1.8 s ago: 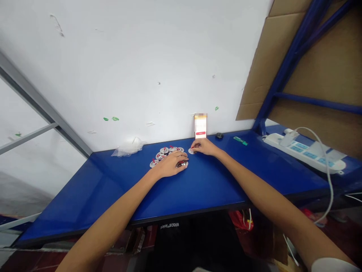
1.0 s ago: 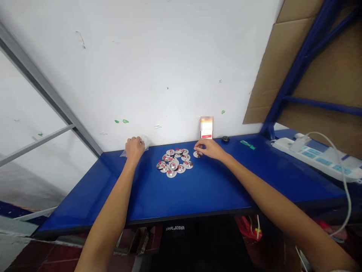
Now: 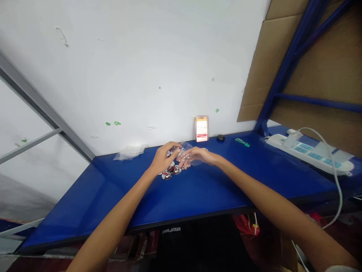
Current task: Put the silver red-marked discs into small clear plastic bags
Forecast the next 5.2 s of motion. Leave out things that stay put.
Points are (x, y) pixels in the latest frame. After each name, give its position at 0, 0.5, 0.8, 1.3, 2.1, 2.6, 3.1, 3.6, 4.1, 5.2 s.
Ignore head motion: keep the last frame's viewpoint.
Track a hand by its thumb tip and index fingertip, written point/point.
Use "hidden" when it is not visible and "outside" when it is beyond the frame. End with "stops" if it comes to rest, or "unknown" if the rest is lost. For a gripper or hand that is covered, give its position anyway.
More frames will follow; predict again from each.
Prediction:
small clear plastic bag: (188, 153) (194, 159) (194, 161) (187, 154) (185, 152) (186, 154) (186, 157) (189, 150) (193, 140) (185, 148)
left hand: (180, 150)/(183, 149) (184, 156)/(188, 154) (187, 159)/(190, 158) (180, 151)/(183, 154) (178, 156)/(189, 153) (181, 161)/(190, 157) unknown
right hand: (186, 154)/(177, 162) (191, 157)/(183, 167) (189, 159)/(188, 171) (188, 150)/(189, 153) (186, 160)/(180, 146) (189, 163)/(189, 154) (190, 167)/(189, 156) (191, 158)/(191, 150) (200, 148)/(201, 142) (186, 156)/(189, 150)

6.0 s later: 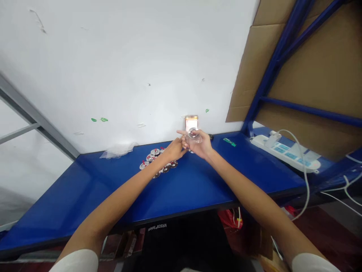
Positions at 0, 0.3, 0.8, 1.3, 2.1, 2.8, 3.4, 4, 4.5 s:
small clear plastic bag: (193, 136) (193, 129) (184, 131) (173, 150) (174, 153) (175, 151) (175, 151) (175, 147) (170, 148)
silver red-marked disc: (193, 134) (196, 130) (187, 135) (178, 153) (178, 157) (180, 155) (180, 156) (177, 151) (172, 150)
silver red-marked disc: hidden hidden (179, 138) (159, 138) (170, 150) (174, 150) (178, 154) (176, 151) (171, 149)
left hand: (189, 149)/(189, 148) (193, 154)/(195, 152) (180, 144)/(180, 144) (157, 138)/(154, 137) (162, 141)/(166, 146) (159, 138)/(167, 145) (164, 143)/(170, 148) (169, 143)/(169, 144) (165, 141)/(164, 142)
right hand: (192, 132)/(183, 133) (193, 129)/(188, 130) (185, 136)/(179, 136) (175, 143)/(168, 156) (173, 143)/(164, 159) (175, 141)/(166, 155) (174, 146)/(166, 155) (176, 141)/(169, 145) (174, 143)/(173, 144)

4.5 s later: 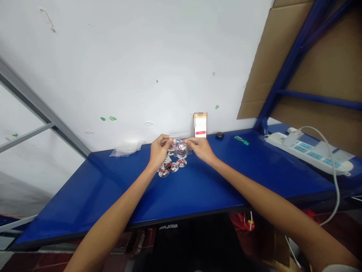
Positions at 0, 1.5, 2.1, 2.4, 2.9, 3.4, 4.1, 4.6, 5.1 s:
small clear plastic bag: (179, 147) (180, 146) (180, 145) (180, 147) (182, 149) (182, 143) (184, 143) (180, 142) (152, 145)
silver red-marked disc: (182, 148) (181, 149) (180, 149) (180, 149) (181, 152) (183, 143) (184, 142) (181, 140) (155, 145)
silver red-marked disc: (180, 147) (180, 148) (180, 149) (180, 150) (180, 152) (183, 143) (183, 142) (180, 140) (155, 145)
left hand: (174, 139)/(173, 141) (176, 143)/(176, 137) (176, 142)/(176, 139) (177, 143)/(177, 144) (177, 143)/(178, 144) (178, 142)/(178, 147) (180, 144)/(180, 145) (179, 144)/(176, 144) (151, 147)/(154, 146)
right hand: (184, 141)/(181, 142) (183, 142)/(182, 143) (183, 143)/(183, 136) (183, 143)/(184, 144) (182, 144)/(183, 144) (184, 147)/(181, 144) (186, 148)/(182, 135) (183, 145)/(184, 140) (189, 145)/(183, 142)

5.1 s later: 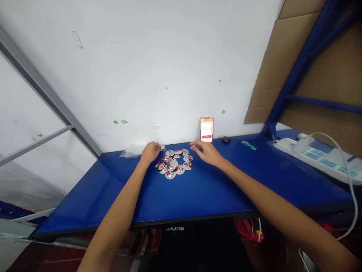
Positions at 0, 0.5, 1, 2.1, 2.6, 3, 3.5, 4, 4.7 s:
small clear plastic bag: hidden hidden hidden hidden (160, 139) (191, 148) (192, 152) stops
left hand: (158, 150)/(161, 148) (155, 144)/(159, 144) (170, 153)/(175, 153) (149, 149)/(145, 147) (161, 135)/(159, 136) (189, 147)/(189, 149) (191, 155)/(195, 149) (186, 149)/(185, 152) (186, 155)/(193, 154)
right hand: (195, 148)/(190, 145) (193, 151)/(188, 150) (193, 152)/(188, 153) (192, 152)/(189, 153) (190, 151)/(187, 148) (191, 157)/(189, 139) (199, 162)/(185, 155) (194, 146)/(193, 140) (193, 159)/(192, 150)

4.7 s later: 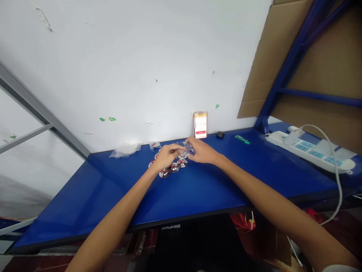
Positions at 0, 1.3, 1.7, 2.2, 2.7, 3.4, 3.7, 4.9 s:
small clear plastic bag: (186, 150) (184, 148) (183, 148) (184, 146) (186, 147) (187, 151) (191, 152) (180, 144)
silver red-marked disc: hidden hidden (170, 150) (167, 137) (181, 148) (191, 157) (195, 157) (183, 145)
left hand: (180, 152)/(187, 151) (167, 149)/(172, 147) (172, 149)/(174, 151) (167, 136)/(166, 140) (183, 145)/(180, 147) (180, 146)/(181, 142) (184, 150)/(184, 148) (179, 141)/(179, 146)
right hand: (188, 155)/(186, 146) (188, 155)/(188, 147) (187, 155)/(188, 147) (187, 153)/(187, 144) (186, 154)/(187, 146) (185, 150)/(179, 163) (187, 150)/(182, 166) (183, 153)/(182, 138)

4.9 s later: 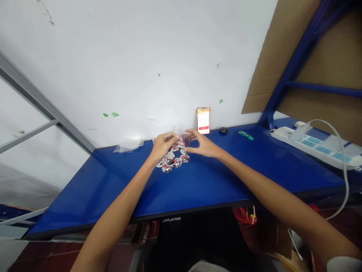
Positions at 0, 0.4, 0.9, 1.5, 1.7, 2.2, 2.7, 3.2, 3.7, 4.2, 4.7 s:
silver red-marked disc: (186, 141) (189, 143) (191, 145) (191, 146) (192, 146) (194, 146) (194, 144) (192, 144) stops
silver red-marked disc: hidden hidden hidden hidden (170, 157) (170, 157) (171, 156) (172, 141) (180, 144) (178, 144) (180, 147)
left hand: (181, 136)/(182, 141) (183, 141)/(181, 144) (184, 152)/(189, 145) (181, 149)/(185, 145) (171, 142)/(175, 138) (169, 158)/(170, 158) (174, 155)/(174, 154) (172, 139)/(170, 139) (179, 142)/(177, 139) (177, 141)/(172, 139) (180, 145)/(175, 143)
right hand: (185, 148)/(184, 133) (188, 150)/(186, 140) (189, 151)/(186, 140) (187, 153)/(188, 145) (188, 152)/(188, 144) (191, 152)/(191, 145) (193, 150)/(192, 143) (190, 150)/(189, 141) (188, 150)/(188, 141) stops

